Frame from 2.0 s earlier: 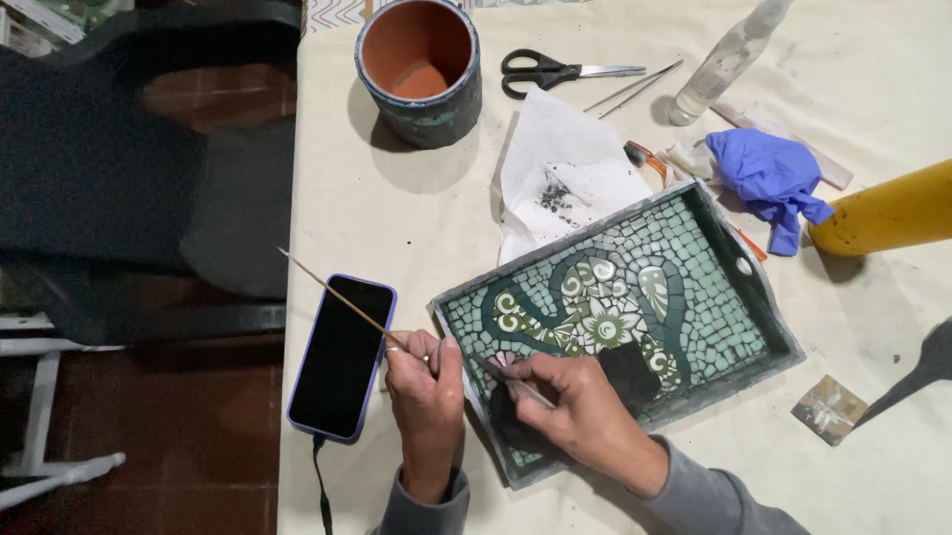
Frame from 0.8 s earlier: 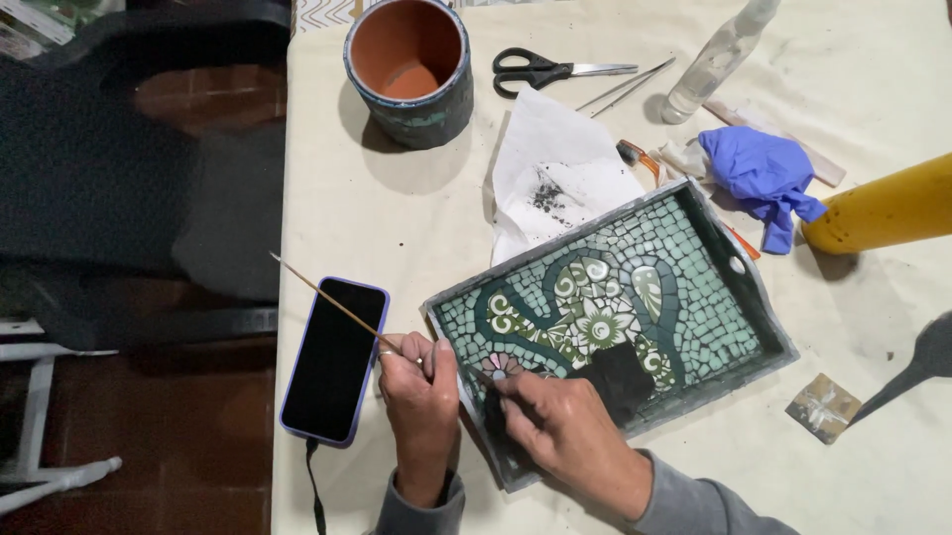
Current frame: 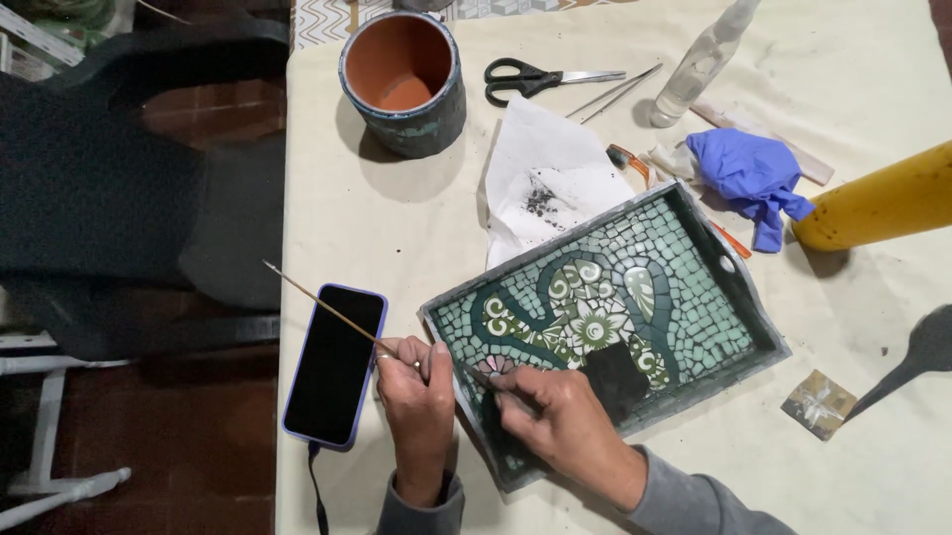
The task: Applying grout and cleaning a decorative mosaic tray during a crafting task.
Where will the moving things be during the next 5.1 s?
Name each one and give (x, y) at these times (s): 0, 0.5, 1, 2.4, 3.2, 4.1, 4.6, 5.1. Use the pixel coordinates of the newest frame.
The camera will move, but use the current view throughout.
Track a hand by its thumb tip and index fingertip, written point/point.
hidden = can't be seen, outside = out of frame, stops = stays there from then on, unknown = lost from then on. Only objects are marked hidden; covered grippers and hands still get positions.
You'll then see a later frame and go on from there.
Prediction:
green mosaic tray: (605, 333) (605, 333) (605, 333) (605, 333) (615, 359) (638, 371) (623, 361) (623, 361)
black cloth: (610, 382) (610, 382) (610, 382) (610, 382) (610, 382) (610, 382) (502, 358) (578, 327)
thin wooden stick: (330, 309) (328, 313) (330, 310) (348, 310) (355, 324) (368, 272) (342, 283) (333, 289)
metal craft knife: (497, 386) (496, 386) (500, 387) (543, 343) (818, 308) (562, 405) (507, 343) (541, 345)
left hand: (442, 349)/(420, 367) (441, 350)/(420, 366) (441, 349)/(421, 366) (451, 348)/(426, 359) (471, 364)/(425, 337) (462, 320)/(458, 326) (449, 331)/(435, 327) (451, 331)/(429, 334)
right hand: (504, 403)/(495, 393) (505, 405)/(491, 389) (504, 408)/(490, 391) (562, 405)/(543, 377) (783, 346)/(792, 329) (591, 455)/(567, 413) (514, 388)/(506, 371) (557, 382)/(540, 343)

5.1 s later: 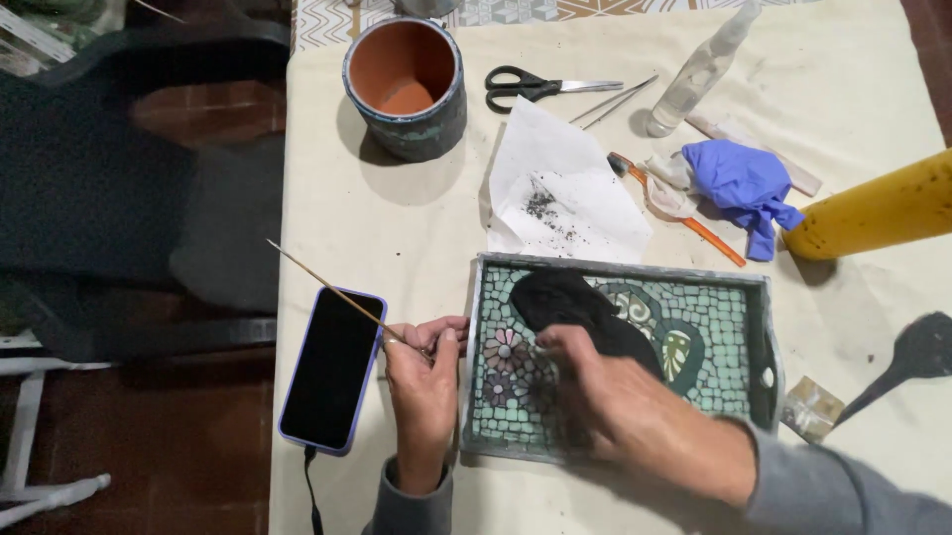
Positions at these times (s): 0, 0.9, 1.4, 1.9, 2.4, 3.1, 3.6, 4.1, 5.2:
thin wooden stick: (336, 293) (345, 299) (343, 302) (341, 302) (346, 299) (354, 295) (355, 294) (370, 289) (368, 228)
metal craft knife: (544, 349) (511, 358) (508, 360) (510, 377) (514, 389) (512, 393) (513, 402) (791, 287) (695, 259)
left hand: (453, 336)/(432, 339) (467, 334)/(443, 342) (468, 336)/(443, 346) (469, 336)/(444, 343) (469, 334)/(451, 337) (474, 332)/(453, 333) (475, 332)/(454, 333) (497, 355)/(455, 335) (465, 304)/(426, 298)
right hand: (560, 386)/(543, 347) (509, 374)/(498, 357) (514, 376)/(502, 359) (510, 394)/(499, 375) (513, 399)/(501, 384) (519, 403)/(505, 389) (522, 419)/(507, 411) (783, 321)/(771, 273) (710, 276)/(693, 250)

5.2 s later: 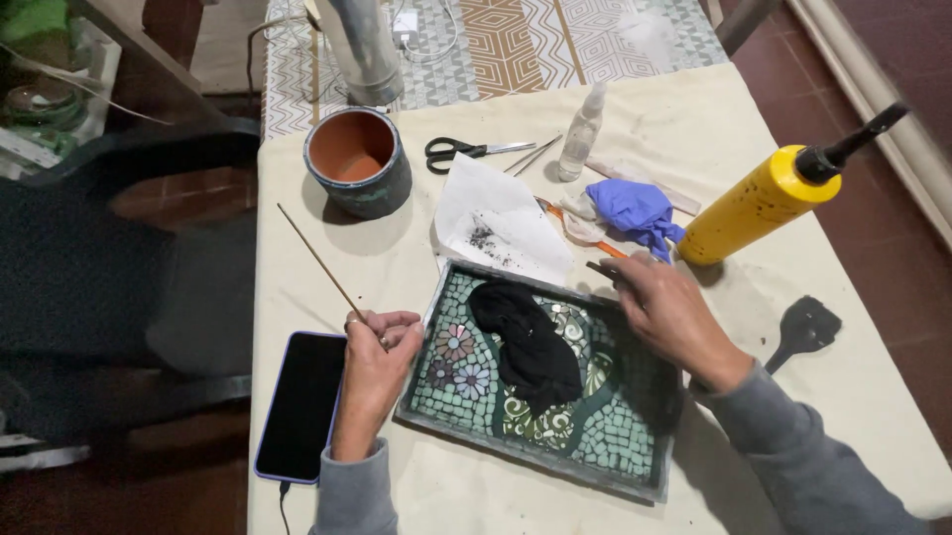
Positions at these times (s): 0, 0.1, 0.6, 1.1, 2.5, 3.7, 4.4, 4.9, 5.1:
black cloth: (528, 342) (528, 342) (486, 306) (423, 361) (430, 379) (421, 377) (457, 370) (532, 317) (606, 297)
thin wooden stick: (324, 267) (313, 268) (308, 293) (316, 285) (312, 285) (320, 286) (306, 293) (336, 294) (328, 292)
metal craft knife: (607, 272) (591, 257) (603, 264) stops
left hand: (416, 328)/(381, 327) (395, 323)/(375, 330) (407, 335)/(385, 340) (416, 340)/(383, 346) (416, 339)/(378, 346) (419, 338)/(382, 343) (415, 347)/(378, 346) (429, 365)/(391, 350) (421, 360)/(390, 355)
right hand: (621, 285)/(607, 266) (607, 271)/(594, 259) (502, 329)/(491, 309) (439, 382)/(423, 383) (445, 402)/(433, 394) (442, 386)/(419, 393) (473, 416)/(458, 403) (541, 333)/(540, 337) (610, 320)/(604, 293)

